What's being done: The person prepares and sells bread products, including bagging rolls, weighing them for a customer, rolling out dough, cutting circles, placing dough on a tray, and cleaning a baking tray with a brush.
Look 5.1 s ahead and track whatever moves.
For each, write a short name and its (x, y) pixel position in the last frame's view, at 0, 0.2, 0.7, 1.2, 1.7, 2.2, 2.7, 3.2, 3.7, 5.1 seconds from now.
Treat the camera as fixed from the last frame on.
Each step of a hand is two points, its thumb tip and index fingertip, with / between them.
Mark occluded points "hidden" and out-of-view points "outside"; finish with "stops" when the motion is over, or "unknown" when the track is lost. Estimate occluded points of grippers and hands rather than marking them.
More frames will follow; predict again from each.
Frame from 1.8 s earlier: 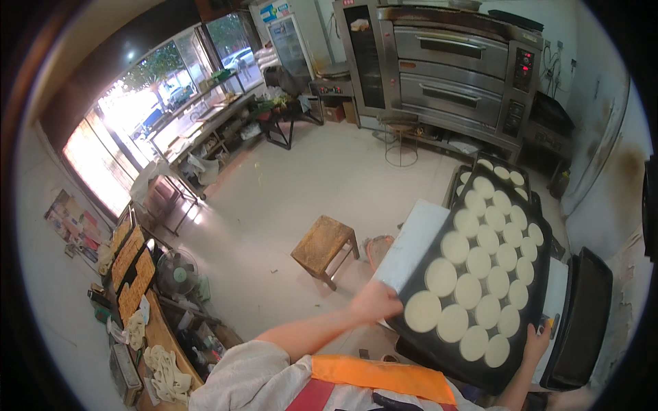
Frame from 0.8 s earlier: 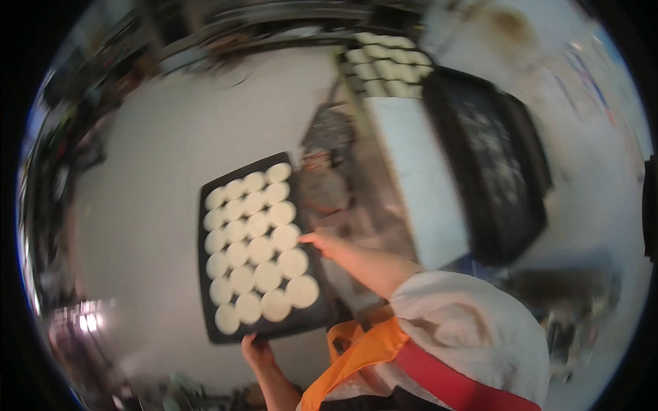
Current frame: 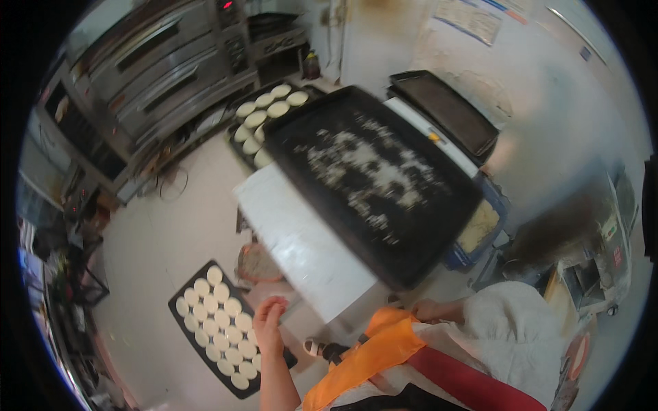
empty black baking tray with pale worn patches: (370, 180) (370, 185) (393, 175) (412, 155) (440, 139) (470, 124) (473, 126) (499, 137) (526, 132) (399, 241)
red-handled bristle brush: hidden hidden (435, 174) (424, 146) (440, 169) (427, 178) (432, 224) (401, 183) (425, 220) hidden
left hand: (275, 305)/(277, 300) (358, 267)/(354, 281) (363, 183)/(363, 181) (425, 225)/(401, 204) (445, 264)/(434, 236) (455, 235)/(461, 187) (463, 178)/(468, 125) (479, 192)/(489, 143) (475, 210)/(474, 163) (433, 409)/outside
right hand: (414, 318)/(414, 318) (437, 269)/(438, 268) (445, 183)/(445, 181) (433, 168)/(430, 149) (449, 162)/(443, 163) (434, 179)/(427, 175) (443, 218)/(431, 214) (407, 187)/(401, 180) (426, 210)/(418, 210) (344, 249)/(333, 244)

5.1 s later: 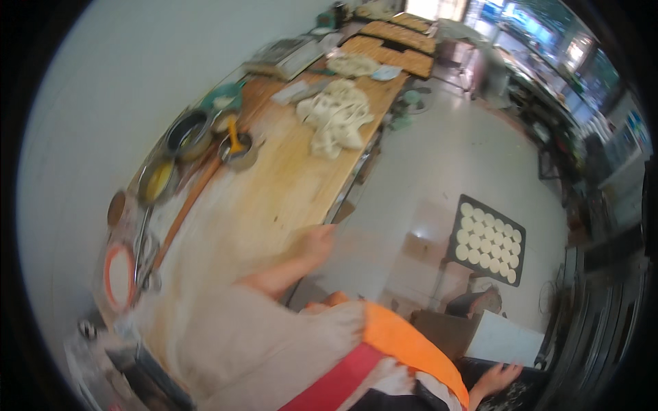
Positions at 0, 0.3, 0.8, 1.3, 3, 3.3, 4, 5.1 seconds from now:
bunch of raw dough scraps: (335, 116) (335, 116) (334, 117) (335, 116) (336, 101) (323, 104) (347, 97) hidden
spiked dough docker roller: hidden hidden (337, 70) hidden (284, 58) (279, 52) (279, 52) hidden
left hand: (332, 237)/(335, 229) (331, 179)/(310, 151) (340, 145)/(324, 123) (340, 142)/(328, 128) (320, 115)/(318, 110) (317, 113)/(314, 110) (345, 114)/(339, 105) (509, 70)/(511, 48)
right hand: (504, 363)/(515, 359) (448, 253)/(454, 243) (378, 122)/(383, 97) (348, 102)/(346, 98) (286, 93)/(288, 93) (320, 112)/(316, 110) (341, 127)/(335, 120) (503, 237)/(502, 238)

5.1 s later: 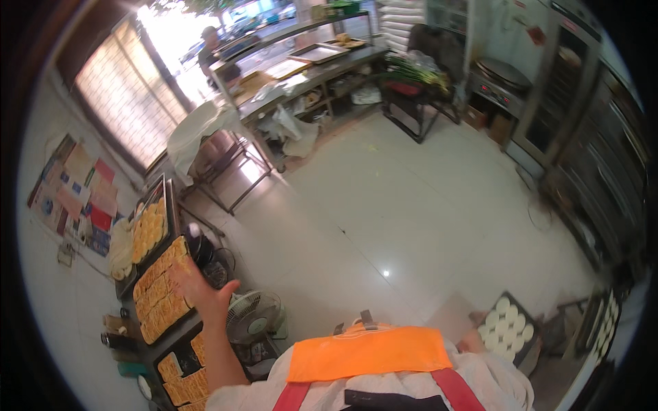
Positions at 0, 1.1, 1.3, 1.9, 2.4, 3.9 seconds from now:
clear plastic bag: hidden (286, 115) (291, 123) (258, 108) (197, 141) (212, 114)
left hand: (236, 285)/(186, 260) (253, 137)/(249, 134) (254, 136)/(248, 139) (253, 120)/(252, 126) (189, 156)/(188, 159) (217, 119)/(216, 118)
right hand: (463, 343)/(463, 339) (303, 124)/(305, 125) (299, 136)/(302, 135) (262, 129)/(261, 131) (200, 145)/(200, 149) (276, 92)/(278, 90)

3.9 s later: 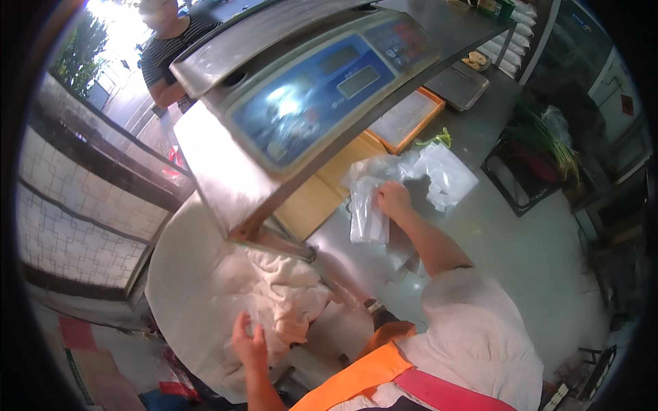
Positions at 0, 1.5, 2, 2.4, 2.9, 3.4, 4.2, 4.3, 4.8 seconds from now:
clear plastic bag: (368, 209) outside outside outside outside outside outside outside outside
left hand: (265, 327)/(256, 314) outside outside outside outside outside outside outside outside
right hand: (377, 194)/(379, 189) outside outside outside outside outside outside outside outside

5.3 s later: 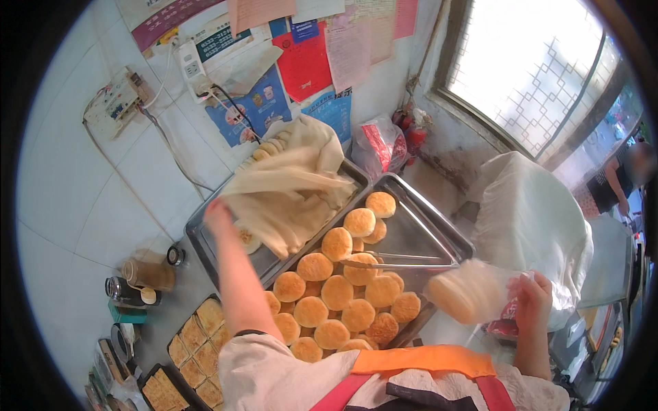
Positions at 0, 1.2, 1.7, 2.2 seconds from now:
clear plastic bag: (471, 291) (578, 281) (553, 270) (562, 254)
small cream cover cloth: (291, 187) (574, 257) hidden hidden
stack of pale round flatbreads: (458, 295) (593, 287) (564, 269) (573, 249)
left hand: (231, 204)/(231, 200) (581, 273)/(584, 272) (556, 260)/(553, 263) (558, 267)/(555, 270)
right hand: (526, 278)/(521, 282) (591, 272)/(587, 272) (561, 268)/(559, 268) (560, 266)/(559, 261)

